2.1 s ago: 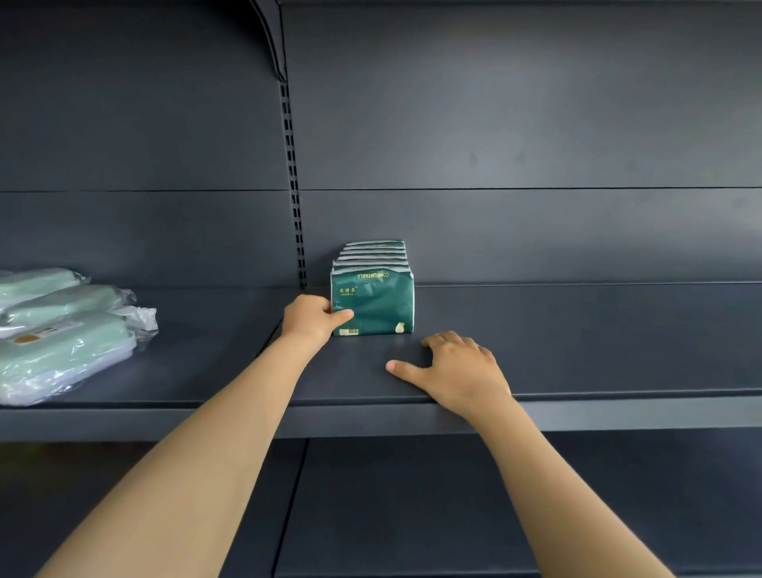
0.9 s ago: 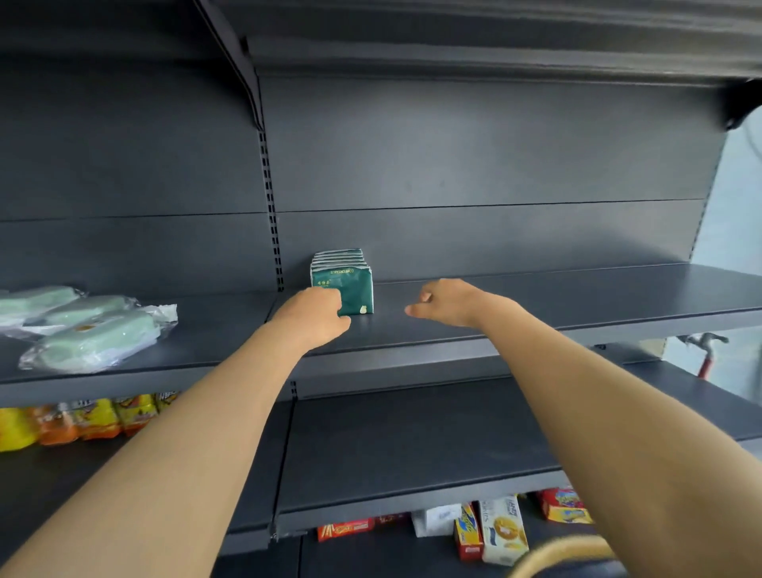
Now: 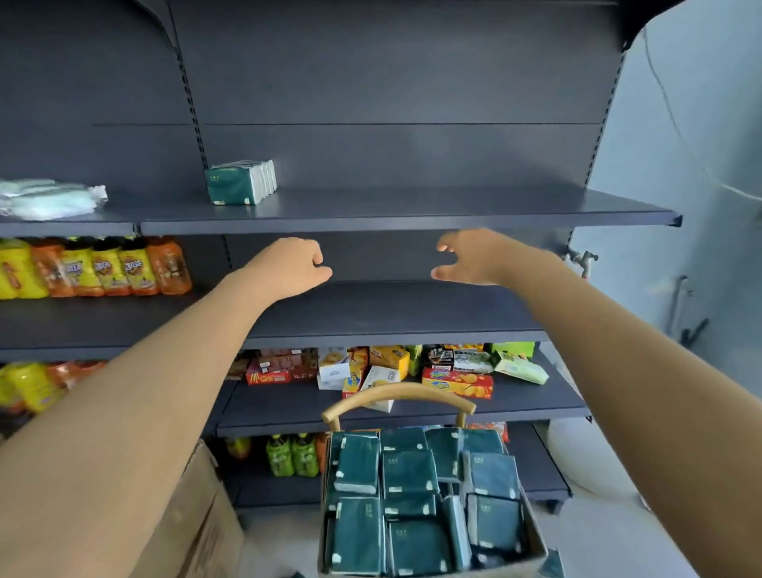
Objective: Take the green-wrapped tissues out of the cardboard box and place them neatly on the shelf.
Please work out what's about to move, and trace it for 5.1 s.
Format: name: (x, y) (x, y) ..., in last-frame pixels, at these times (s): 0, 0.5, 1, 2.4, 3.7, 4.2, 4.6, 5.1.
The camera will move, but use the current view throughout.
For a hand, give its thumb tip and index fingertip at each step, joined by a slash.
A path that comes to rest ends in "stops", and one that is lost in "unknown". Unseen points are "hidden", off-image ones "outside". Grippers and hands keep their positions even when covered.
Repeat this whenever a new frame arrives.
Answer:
green tissue pack: (492, 474) (492, 474) (492, 474) (528, 446) (277, 239) (242, 174) (229, 178) (228, 188)
green tissue pack: (494, 522) (494, 522) (494, 522) (505, 507) (201, 286) (193, 218) (177, 200) (185, 203)
left hand: (327, 265)/(318, 257) (428, 403)/(417, 405) (444, 475)/(436, 472) (499, 505)/(481, 491) (196, 272)/(182, 266) (187, 208)/(176, 199) (175, 192)/(167, 182) (185, 194)/(181, 186)
right hand: (431, 267)/(438, 244) (518, 431)/(516, 413) (513, 481)/(503, 458) (529, 451)/(534, 445) (277, 239)/(302, 222) (242, 175)/(255, 162) (229, 177)/(232, 157) (230, 188)/(232, 164)

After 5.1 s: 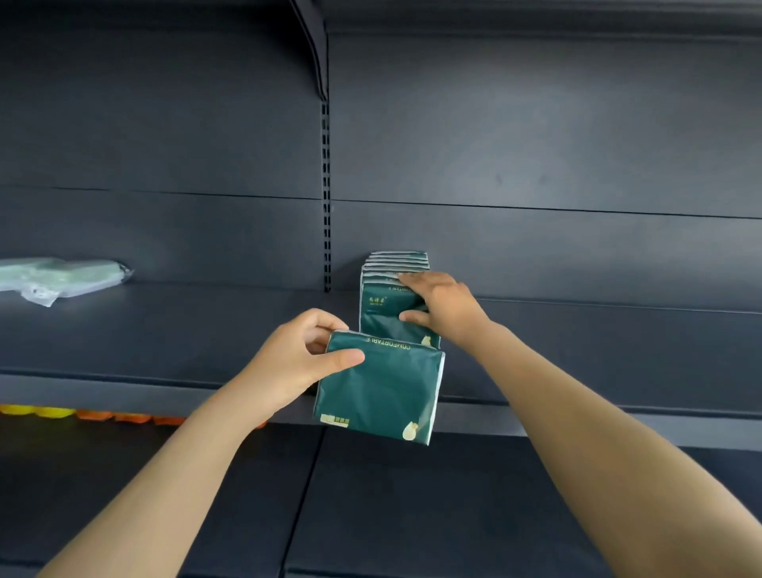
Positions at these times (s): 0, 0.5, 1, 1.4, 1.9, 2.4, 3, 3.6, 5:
green tissue pack: (399, 315) (400, 289) (400, 289) (400, 289) (400, 289) hidden hidden hidden hidden
green tissue pack: (380, 387) (382, 308) (395, 325) (399, 326) (392, 324) stops
left hand: (362, 352)/(353, 332) (351, 287)/(339, 272) (381, 319)/(349, 274) (384, 330)/(368, 313) (359, 344)/(335, 321) (392, 397)/(365, 379) outside outside outside
right hand: (400, 313)/(400, 271) (444, 363)/(463, 327) (445, 380)/(458, 360) (446, 380)/(459, 361) (447, 384)/(466, 372) (579, 428)/(591, 397) outside outside outside

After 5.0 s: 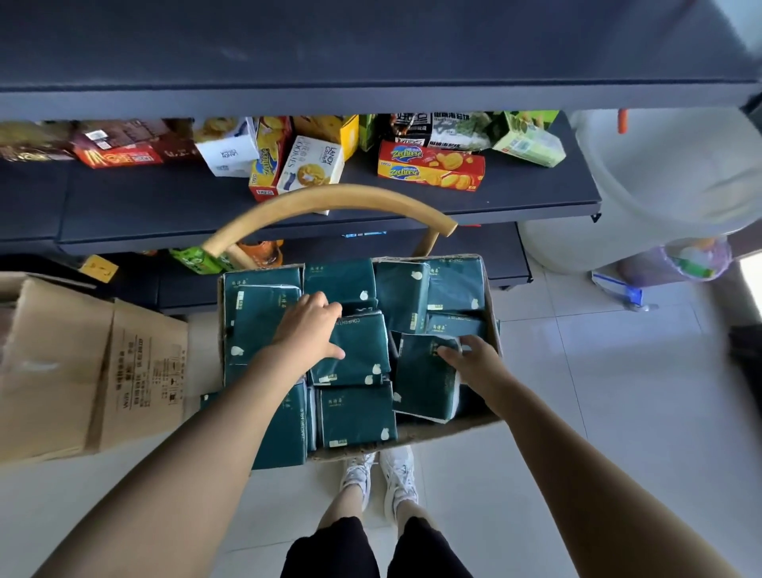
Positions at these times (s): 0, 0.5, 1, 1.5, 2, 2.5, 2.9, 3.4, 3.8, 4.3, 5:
green tissue pack: (426, 377) (455, 321) (330, 191) hidden hidden hidden hidden hidden hidden hidden hidden
green tissue pack: (352, 349) (334, 300) outside hidden hidden hidden hidden hidden hidden hidden outside
left hand: (346, 348)/(336, 313) (329, 287)/(308, 258) outside unknown
right hand: (435, 349)/(446, 344) (457, 262)/(452, 269) (307, 173)/(314, 140) unknown

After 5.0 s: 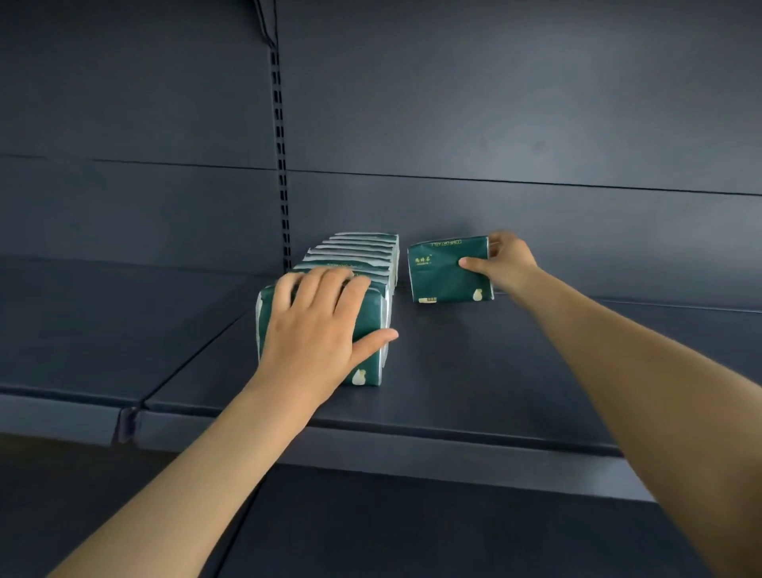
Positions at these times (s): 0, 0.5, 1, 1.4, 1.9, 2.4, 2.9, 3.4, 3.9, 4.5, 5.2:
green tissue pack: (450, 271) (437, 266) (432, 264) (425, 260) stops
left hand: (394, 313)/(348, 288) (393, 313)/(347, 282) (393, 314)/(349, 284) (383, 310)/(347, 279) (375, 315)/(351, 252) unknown
right hand: (457, 261)/(478, 244) (445, 259)/(465, 252) (438, 263)/(465, 246) (451, 261)/(479, 248) (583, 295)/(617, 258) unknown

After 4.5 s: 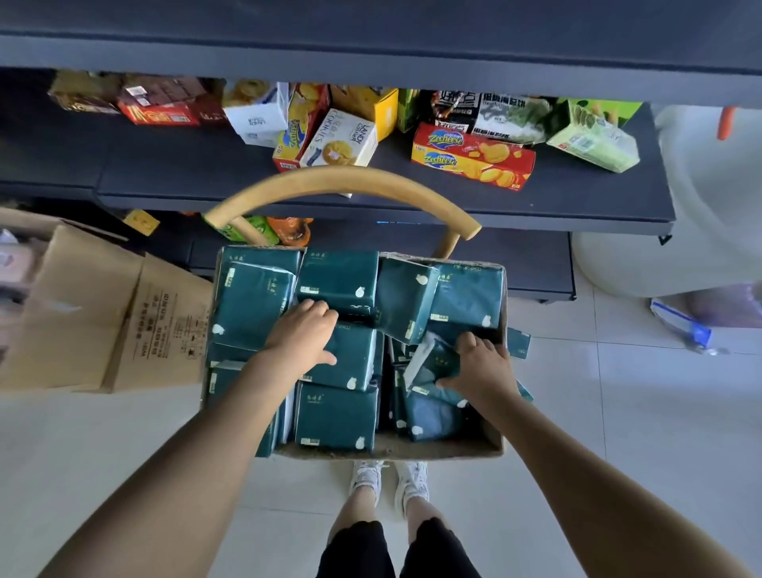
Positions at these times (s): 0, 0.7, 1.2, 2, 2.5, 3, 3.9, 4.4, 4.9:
green tissue pack: (438, 369) (445, 339) outside hidden hidden hidden hidden hidden hidden
green tissue pack: (341, 355) (282, 338) hidden hidden hidden hidden hidden hidden hidden
left hand: (339, 355)/(332, 314) (291, 329)/(283, 286) unknown
right hand: (435, 377)/(457, 344) (424, 329)/(453, 278) outside unknown

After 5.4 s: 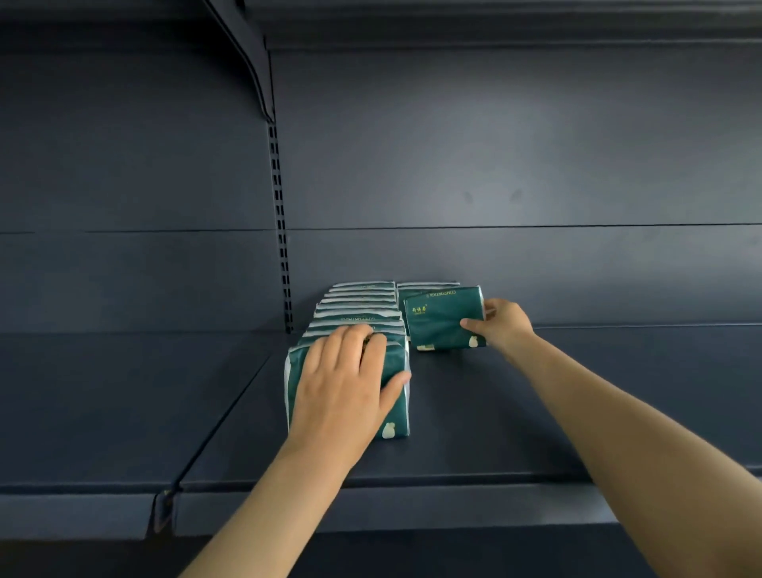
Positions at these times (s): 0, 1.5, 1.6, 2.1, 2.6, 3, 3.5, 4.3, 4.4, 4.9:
left hand: (399, 366)/(368, 348) (636, 490)/(520, 429) outside/(636, 570) unknown
right hand: (460, 321)/(471, 314) outside outside unknown

